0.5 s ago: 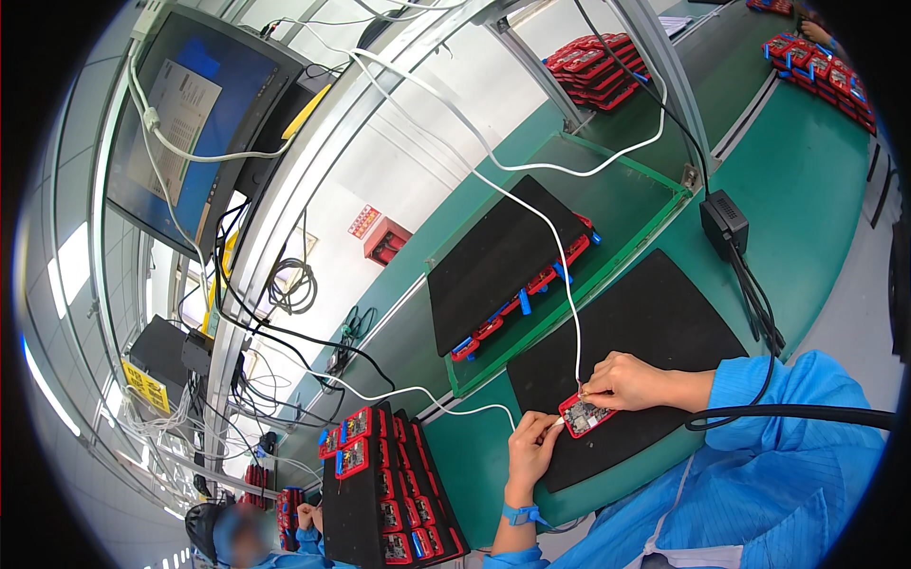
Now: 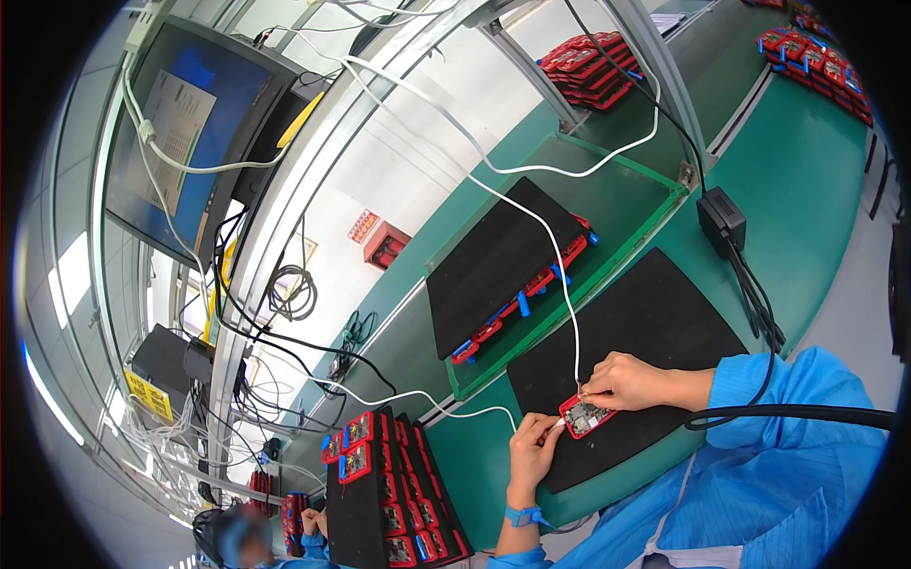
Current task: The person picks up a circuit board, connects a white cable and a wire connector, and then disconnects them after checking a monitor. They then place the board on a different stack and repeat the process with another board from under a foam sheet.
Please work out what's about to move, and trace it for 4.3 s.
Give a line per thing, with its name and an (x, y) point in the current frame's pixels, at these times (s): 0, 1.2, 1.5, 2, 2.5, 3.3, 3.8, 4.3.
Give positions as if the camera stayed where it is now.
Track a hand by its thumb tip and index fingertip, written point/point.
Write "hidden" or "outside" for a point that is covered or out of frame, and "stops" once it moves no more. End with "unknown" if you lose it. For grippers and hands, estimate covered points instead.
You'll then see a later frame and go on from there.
circuit board in red case: (587, 414) (595, 401) (604, 397) (487, 219) (523, 199) stops
circuit board in red case: (354, 461) (354, 461) (354, 461) (354, 461) (354, 461) (354, 461) (353, 459) (570, 404)
wire connector with white lead: (581, 390) (599, 326) (609, 310) (615, 301) (616, 303) (625, 303) (616, 309) (609, 312)
left hand: (563, 425)/(560, 418) (556, 428)/(553, 420) (601, 423)/(576, 376) (476, 232)/(487, 192) (513, 214)/(516, 184) (522, 323)/(486, 295) (365, 448)/(325, 462) (578, 436)/(551, 365)
right hand: (586, 403)/(591, 398) (599, 329)/(598, 329) (610, 312)/(609, 310) (615, 306)/(616, 300) (613, 312)/(614, 308) (627, 307)/(622, 300) (618, 314)/(613, 306) (610, 315)/(606, 308)

